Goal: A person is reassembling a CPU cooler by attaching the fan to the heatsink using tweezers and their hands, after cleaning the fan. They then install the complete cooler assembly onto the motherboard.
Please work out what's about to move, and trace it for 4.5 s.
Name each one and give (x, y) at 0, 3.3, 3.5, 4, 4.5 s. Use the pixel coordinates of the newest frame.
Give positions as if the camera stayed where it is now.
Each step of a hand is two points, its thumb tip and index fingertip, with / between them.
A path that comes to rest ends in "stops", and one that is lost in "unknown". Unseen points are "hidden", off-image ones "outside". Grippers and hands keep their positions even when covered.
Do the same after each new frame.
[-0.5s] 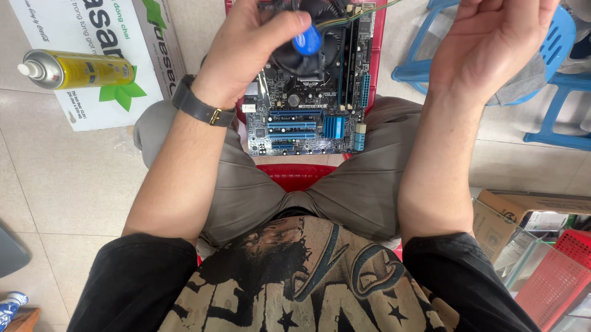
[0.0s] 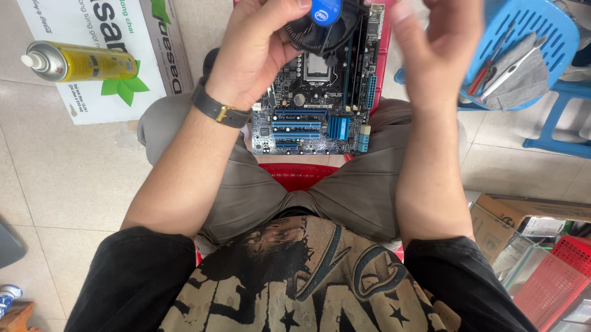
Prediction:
black CPU cooler fan with blue label: (322, 17) (317, 69) (315, 69) (319, 52) (321, 60)
black and blue motherboard: (314, 85) (309, 107) (307, 105) (310, 90) (312, 91)
left hand: (306, 11)/outside (295, 80)/(269, 53) (297, 79)/(271, 52) (297, 79)/(257, 38) (280, 69)/(246, 64)
right hand: (398, 9)/outside (343, 89)/(355, 65) (341, 87)/(355, 63) (340, 82)/(367, 47) (359, 55)/(374, 53)

